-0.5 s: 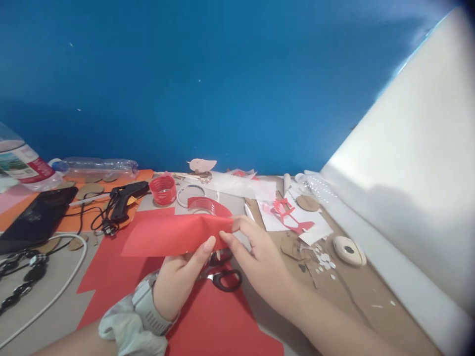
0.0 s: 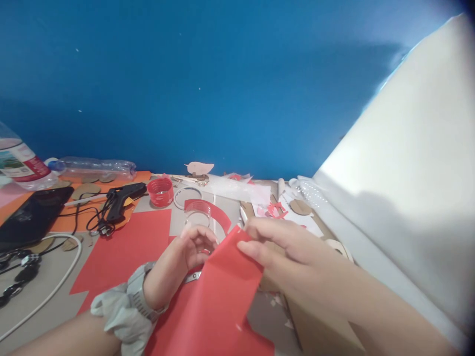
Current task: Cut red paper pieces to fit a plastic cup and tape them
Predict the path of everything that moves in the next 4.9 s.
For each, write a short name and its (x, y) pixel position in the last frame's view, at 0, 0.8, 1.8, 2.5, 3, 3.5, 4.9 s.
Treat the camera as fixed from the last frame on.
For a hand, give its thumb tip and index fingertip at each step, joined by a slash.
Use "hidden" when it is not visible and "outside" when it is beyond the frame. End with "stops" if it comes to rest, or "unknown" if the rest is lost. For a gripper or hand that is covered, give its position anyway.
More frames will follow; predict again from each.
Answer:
rectangular red paper sheet: (215, 295) (205, 284) (201, 296) (202, 294) (201, 295) (202, 297) (204, 278)
left hand: (192, 225)/(221, 240) (229, 258)/(231, 276) (221, 254)/(210, 269) (221, 254)/(203, 267) (220, 253)/(200, 264) (216, 241)/(219, 251) (213, 231)/(211, 241)
right hand: (244, 233)/(264, 257) (228, 233)/(237, 249) (220, 242)/(220, 249) (220, 241)/(218, 250) (220, 238)/(217, 247) (220, 239)/(229, 255) (219, 240)/(225, 254)

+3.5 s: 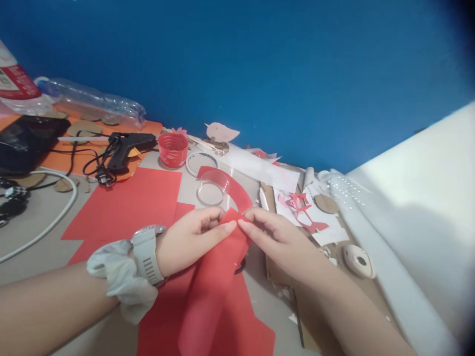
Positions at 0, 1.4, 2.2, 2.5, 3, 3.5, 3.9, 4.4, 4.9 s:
rectangular red paper sheet: (212, 279) (217, 258) (216, 259) (216, 261) (215, 270) (222, 279) (224, 273) (228, 267) (240, 245)
left hand: (238, 221)/(237, 231) (234, 207)/(227, 218) (227, 217)/(224, 228) (228, 218)/(222, 230) (229, 214)/(222, 231) (232, 216)/(217, 234) (233, 217)/(218, 236) (237, 223)/(219, 240) (239, 227)/(229, 237)
right hand: (244, 219)/(249, 238) (238, 218)/(242, 235) (240, 224)/(244, 239) (235, 228)/(240, 242) (237, 225)/(246, 243) (245, 222)/(249, 241) (251, 216)/(252, 235) (259, 209)/(257, 227) (273, 203)/(268, 218)

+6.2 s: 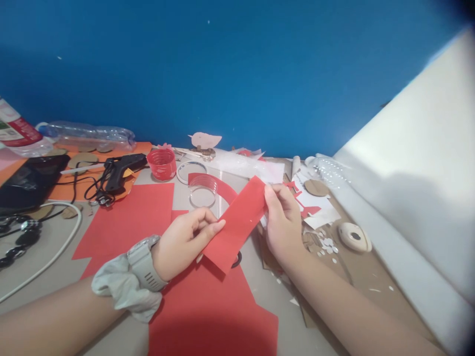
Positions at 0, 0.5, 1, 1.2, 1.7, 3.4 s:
rectangular red paper sheet: (235, 224) (240, 219) (243, 208) (238, 215) (205, 266) (211, 231)
left hand: (223, 222)/(217, 233) (221, 220)/(215, 232) (206, 205)/(200, 224) (188, 195)/(192, 215) (222, 221)/(215, 236) (237, 257)/(231, 247)
right hand: (269, 188)/(263, 201) (275, 186)/(268, 200) (284, 185)/(275, 195) (274, 187)/(267, 199) (228, 220)/(227, 230) (257, 196)/(254, 200)

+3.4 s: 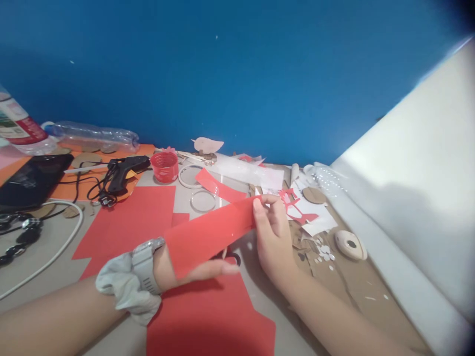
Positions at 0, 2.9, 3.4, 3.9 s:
rectangular red paper sheet: (213, 233) (127, 195) (128, 196) (153, 205)
black-handled scissors: (232, 259) (221, 221) stops
left hand: (237, 260)/(231, 250) (175, 188)/(185, 219) (177, 188)/(186, 223) (195, 198)/(203, 230)
right hand: (259, 201)/(255, 204) (254, 231)/(219, 253) (257, 231)/(216, 253) (250, 224)/(220, 254)

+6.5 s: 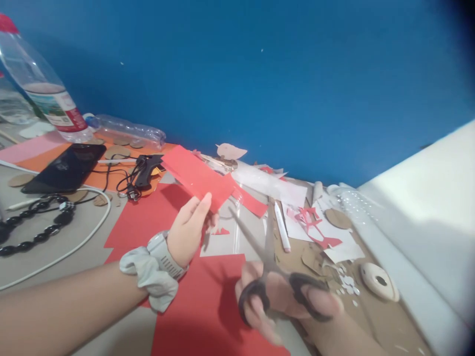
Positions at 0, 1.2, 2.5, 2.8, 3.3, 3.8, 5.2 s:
rectangular red paper sheet: (198, 177) (192, 173) (215, 182) (217, 183) (212, 181) (209, 182) (193, 190)
black-handled scissors: (270, 268) (252, 237) (262, 230) (262, 231) (245, 248) (260, 232) (259, 239)
left hand: (210, 195)/(213, 220) (206, 192)/(208, 220) (222, 206)/(220, 237) (223, 208)/(220, 236) (225, 207)/(223, 227) (227, 208)/(217, 236) (232, 207)/(220, 238)
right hand: (331, 284)/(260, 306) (290, 246)/(248, 276) (299, 240)/(250, 268) (301, 244)/(249, 266) (278, 270)/(237, 273) (298, 241)/(251, 270) (303, 246)/(261, 275)

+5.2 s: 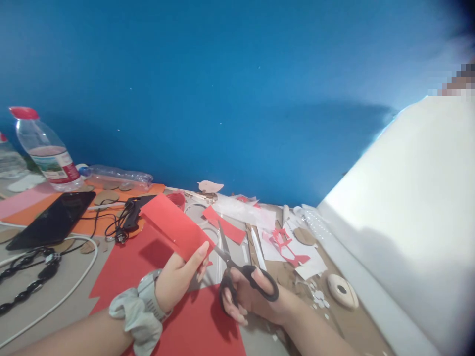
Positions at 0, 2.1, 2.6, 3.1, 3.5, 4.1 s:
rectangular red paper sheet: (177, 228) (179, 240) (181, 239) stops
black-handled scissors: (230, 264) hidden hidden (243, 281) stops
left hand: (209, 239)/(201, 268) (219, 255)/(202, 295) (218, 255)/(200, 294) (218, 255)/(198, 293) (217, 254)/(199, 292) (216, 254)/(216, 278)

